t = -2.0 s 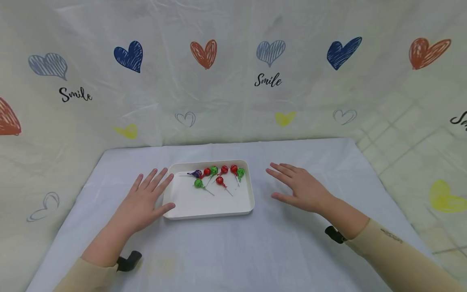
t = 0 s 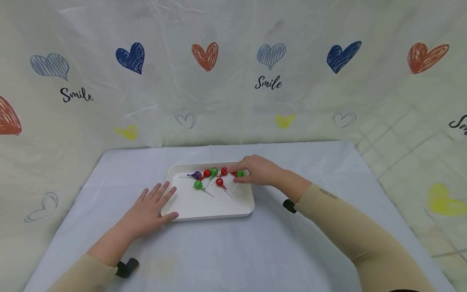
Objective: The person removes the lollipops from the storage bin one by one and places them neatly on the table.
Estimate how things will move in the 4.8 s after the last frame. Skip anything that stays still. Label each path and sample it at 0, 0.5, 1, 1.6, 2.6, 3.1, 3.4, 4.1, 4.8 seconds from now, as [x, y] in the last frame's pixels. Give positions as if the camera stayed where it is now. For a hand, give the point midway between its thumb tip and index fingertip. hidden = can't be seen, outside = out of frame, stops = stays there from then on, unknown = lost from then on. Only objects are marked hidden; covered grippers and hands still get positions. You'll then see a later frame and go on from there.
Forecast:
red lollipop: [220, 183] [220, 183] [220, 183] [220, 183] [224, 184] [226, 178] [230, 173] [262, 173] [259, 184]
right hand: [238, 179] [230, 183] [227, 185] [224, 184] [229, 190] [228, 180] [233, 175] [267, 175] [264, 186]

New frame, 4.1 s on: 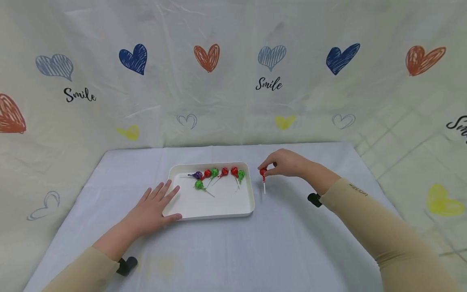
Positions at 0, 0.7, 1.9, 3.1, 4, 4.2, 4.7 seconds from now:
red lollipop: [263, 173] [259, 184] stops
right hand: [267, 175] [264, 186] [260, 183] [248, 173] [245, 175] stops

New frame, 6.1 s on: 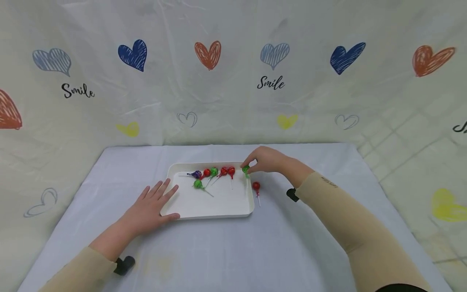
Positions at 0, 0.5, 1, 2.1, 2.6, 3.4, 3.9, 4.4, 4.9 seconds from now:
green lollipop: [246, 170] [267, 172] [267, 179] [264, 185] stops
right hand: [251, 172] [272, 173] [272, 180] [269, 184] [268, 176] [247, 168] [241, 169] [237, 170] [237, 177]

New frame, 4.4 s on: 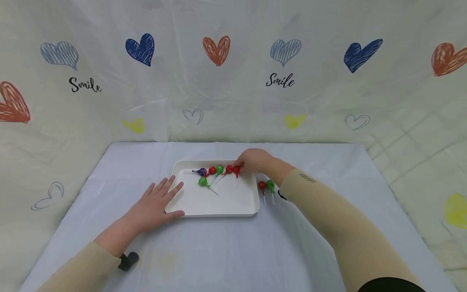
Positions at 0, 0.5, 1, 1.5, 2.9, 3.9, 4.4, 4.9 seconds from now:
red lollipop: [236, 170] [239, 175] [238, 179] [238, 179] [269, 176] [280, 185] stops
right hand: [243, 170] [244, 176] [243, 180] [243, 181] [276, 178] [286, 184] [284, 183] [281, 176]

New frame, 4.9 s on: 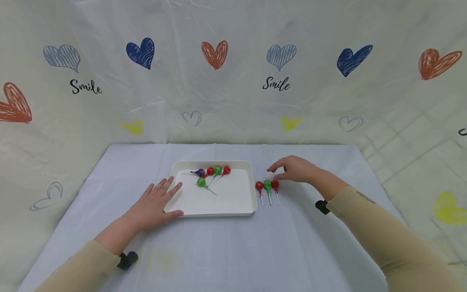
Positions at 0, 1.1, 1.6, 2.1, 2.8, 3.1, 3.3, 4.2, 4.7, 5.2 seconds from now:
red lollipop: [226, 170] [226, 170] [226, 170] [228, 171] [233, 179] [232, 179] [232, 179] [232, 180] [232, 172] [251, 169]
right hand: [277, 176] [239, 170] [234, 173] [233, 174] [237, 180] [238, 179] [238, 179] [236, 181] [237, 174] [257, 170]

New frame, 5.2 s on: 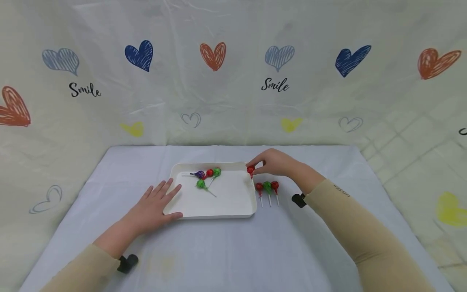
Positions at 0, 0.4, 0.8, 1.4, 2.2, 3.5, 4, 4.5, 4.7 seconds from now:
red lollipop: [250, 170] [277, 175] [283, 181] [282, 184] [281, 184] hidden hidden hidden hidden
right hand: [257, 172] [283, 176] [289, 181] [288, 184] [285, 176] [234, 170] [226, 173] stops

